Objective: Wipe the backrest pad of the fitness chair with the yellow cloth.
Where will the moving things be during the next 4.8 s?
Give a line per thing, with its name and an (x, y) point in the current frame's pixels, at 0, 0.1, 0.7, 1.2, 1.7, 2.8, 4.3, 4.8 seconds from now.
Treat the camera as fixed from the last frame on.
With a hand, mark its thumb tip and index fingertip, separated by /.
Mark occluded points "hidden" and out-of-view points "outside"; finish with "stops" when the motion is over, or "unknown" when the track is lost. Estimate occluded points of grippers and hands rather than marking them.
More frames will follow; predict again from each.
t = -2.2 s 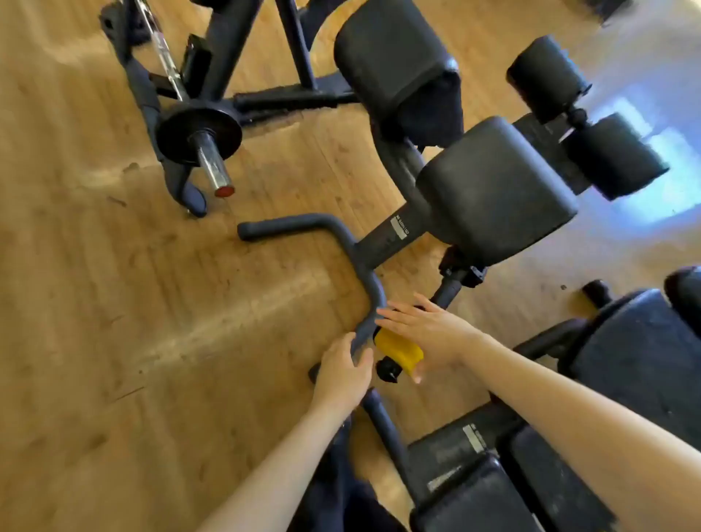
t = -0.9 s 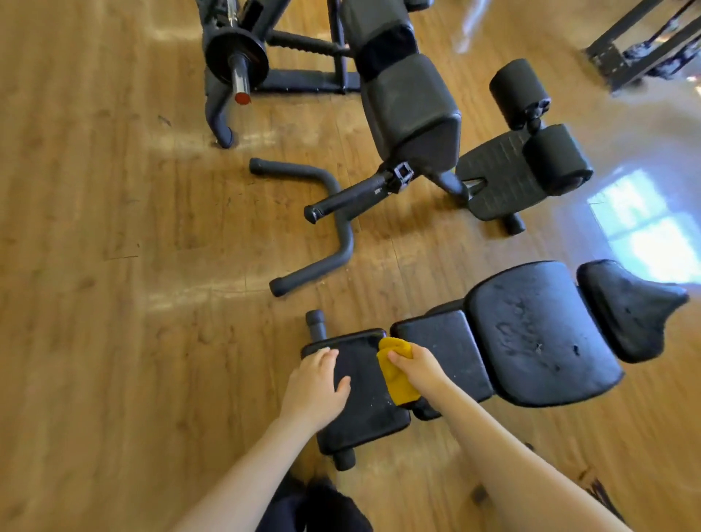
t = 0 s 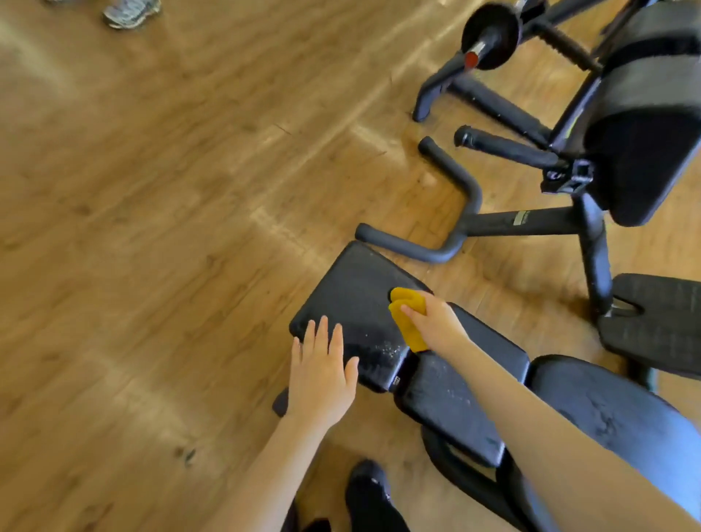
yellow cloth: (409, 317) (399, 309) (398, 315) (386, 369) (411, 320) (414, 311) (408, 282) (366, 362)
left hand: (354, 348)/(336, 312) (360, 362)/(339, 331) (390, 388)/(354, 343) (394, 385)/(355, 344) (392, 386)/(355, 344) (393, 386)/(356, 344) (393, 389)/(333, 346) (393, 389)/(331, 345)
right hand: (403, 305)/(396, 296) (395, 307)/(388, 295) (397, 328)/(385, 300) (386, 380)/(366, 359) (417, 326)/(398, 316) (417, 321)/(402, 299) (413, 288)/(400, 272) (375, 360)/(352, 348)

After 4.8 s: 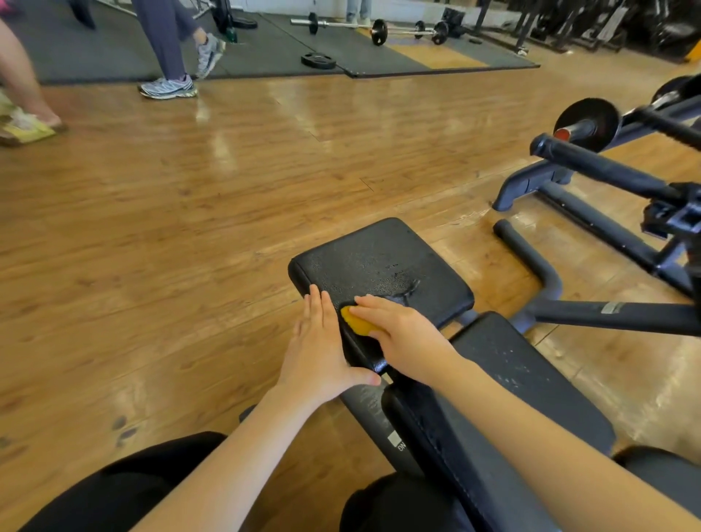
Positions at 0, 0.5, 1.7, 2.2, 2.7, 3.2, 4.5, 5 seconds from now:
yellow cloth: (359, 321) (428, 260) (391, 249) (338, 291) (391, 235) (382, 238) (368, 329) (332, 242)
left hand: (384, 375)/(324, 282) (381, 374)/(322, 281) (367, 365)/(307, 278) (367, 363)/(305, 278) (367, 367)/(305, 280) (367, 363)/(309, 282) stops
right hand: (372, 323)/(348, 297) (428, 263)/(421, 248) (390, 255)/(389, 236) (340, 297)/(322, 273) (388, 240)/(388, 226) (383, 246)/(376, 228) (368, 340)/(349, 311) (328, 244)/(324, 227)

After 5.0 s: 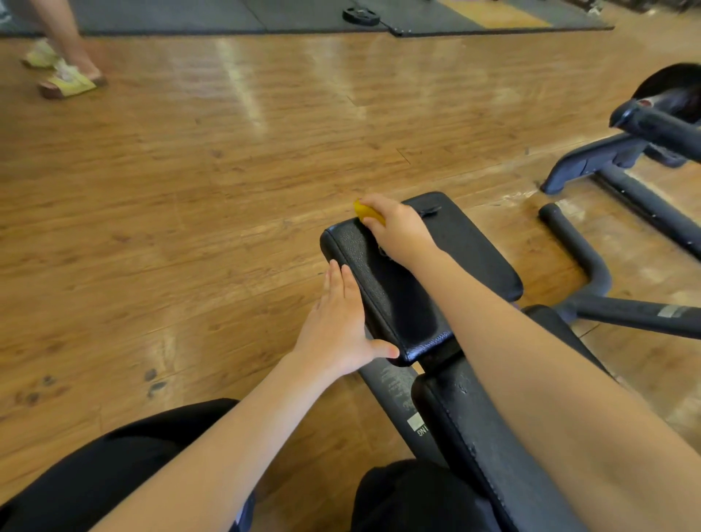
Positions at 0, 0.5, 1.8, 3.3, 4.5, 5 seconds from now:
yellow cloth: (369, 214) (426, 303) (420, 245) (442, 210) (495, 245) (446, 198)
left hand: (401, 348)/(346, 258) (405, 350)/(357, 256) (413, 349)/(358, 257) stops
right hand: (365, 216)/(361, 198) (423, 314)/(411, 283) (419, 249)/(410, 225) (435, 214)/(432, 194) (485, 242)/(484, 236) (437, 192)/(443, 181)

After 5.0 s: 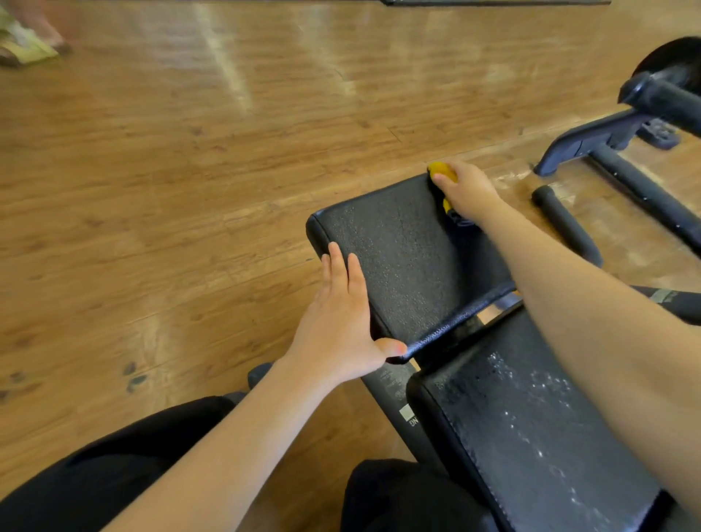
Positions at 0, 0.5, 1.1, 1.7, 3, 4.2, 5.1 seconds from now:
yellow cloth: (444, 180) (513, 257) (457, 188) (505, 243) (459, 297) (382, 333) (384, 306)
left hand: (409, 344)/(354, 246) (409, 342)/(355, 244) (407, 341)/(356, 245) (409, 340)/(354, 245) (371, 362)/(358, 249) (384, 357)/(337, 241) (376, 322)/(391, 299)
right hand: (435, 173)/(440, 161) (501, 251)/(503, 235) (441, 180)/(442, 178) (501, 241)/(508, 240) (468, 315)/(443, 280) (387, 357)/(368, 316) (437, 249)/(439, 223)

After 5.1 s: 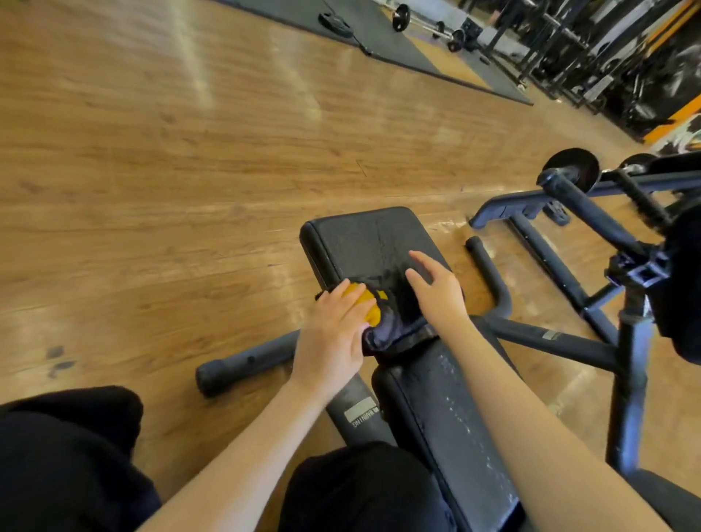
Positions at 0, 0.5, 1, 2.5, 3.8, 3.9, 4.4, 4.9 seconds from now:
yellow cloth: (365, 306) (341, 269) (354, 297) (337, 224) (387, 214) (363, 216) (339, 225) (396, 210)
left hand: (357, 318)/(370, 301) (350, 260)/(323, 231) (352, 287)/(318, 259) (359, 312)/(310, 231) stops
right hand: (409, 267)/(411, 247) (384, 270)/(387, 249) (386, 271)/(388, 249) (336, 223)/(331, 205) (376, 208)/(378, 213) (352, 214)/(352, 208) (312, 219)/(305, 217) (385, 200)/(385, 204)

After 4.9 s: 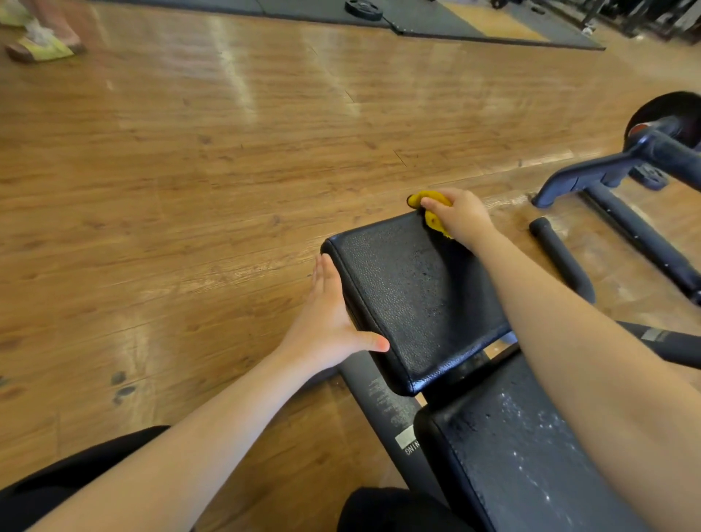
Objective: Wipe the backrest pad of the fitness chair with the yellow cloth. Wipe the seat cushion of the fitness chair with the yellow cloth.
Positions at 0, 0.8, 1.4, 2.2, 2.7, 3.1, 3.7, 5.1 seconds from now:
yellow cloth: (433, 210) (395, 255) (408, 306) (473, 289) (435, 321) (497, 461) (494, 443) (530, 435)
left hand: (391, 343)/(327, 248) (393, 340)/(327, 246) (392, 339)/(326, 246) (399, 347)/(368, 259) (409, 379)/(375, 279) (447, 450)/(427, 343) (451, 516)/(445, 401) outside/(439, 400)
right hand: (418, 200)/(419, 203) (384, 258)/(378, 229) (396, 316)/(387, 276) (462, 298)/(465, 266) (418, 338)/(411, 306) (503, 485)/(478, 450) (486, 453)/(486, 409) (511, 437)/(504, 392)

